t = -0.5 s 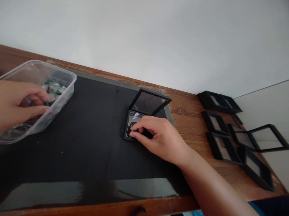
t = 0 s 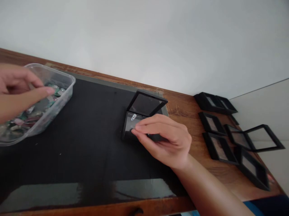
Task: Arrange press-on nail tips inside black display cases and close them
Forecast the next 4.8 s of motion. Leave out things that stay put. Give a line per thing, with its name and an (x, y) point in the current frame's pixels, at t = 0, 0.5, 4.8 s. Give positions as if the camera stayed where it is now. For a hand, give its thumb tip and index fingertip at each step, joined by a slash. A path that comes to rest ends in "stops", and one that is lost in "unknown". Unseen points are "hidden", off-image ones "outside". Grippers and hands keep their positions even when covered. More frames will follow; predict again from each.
right hand: (132, 130)/(134, 134) (121, 158)/(119, 158) (124, 148)/(120, 145)

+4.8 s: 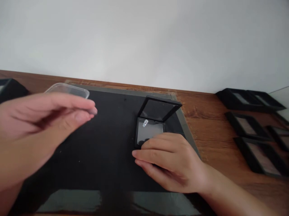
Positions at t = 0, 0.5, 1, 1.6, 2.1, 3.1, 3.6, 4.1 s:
blue-grey nail tip: hidden (136, 155) (133, 153) (128, 156) (132, 160) (131, 159) (132, 156) (136, 156)
right hand: (137, 159)/(133, 156) (138, 157)/(135, 154) (138, 153)/(136, 151) (138, 161)/(130, 154) (136, 166)/(128, 154) (133, 168)/(128, 153) (134, 163)/(129, 151) (137, 163)/(132, 152)

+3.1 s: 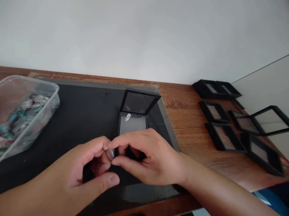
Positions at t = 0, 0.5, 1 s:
right hand: (112, 162)/(107, 148) (113, 158)/(108, 146) (116, 157)/(110, 146)

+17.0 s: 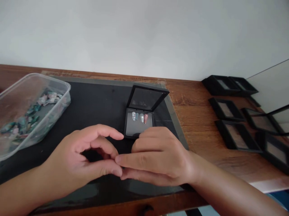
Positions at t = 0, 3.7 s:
left hand: (122, 165)/(124, 141) (96, 146)/(116, 148)
right hand: (121, 179)/(116, 161) (124, 158)/(124, 142)

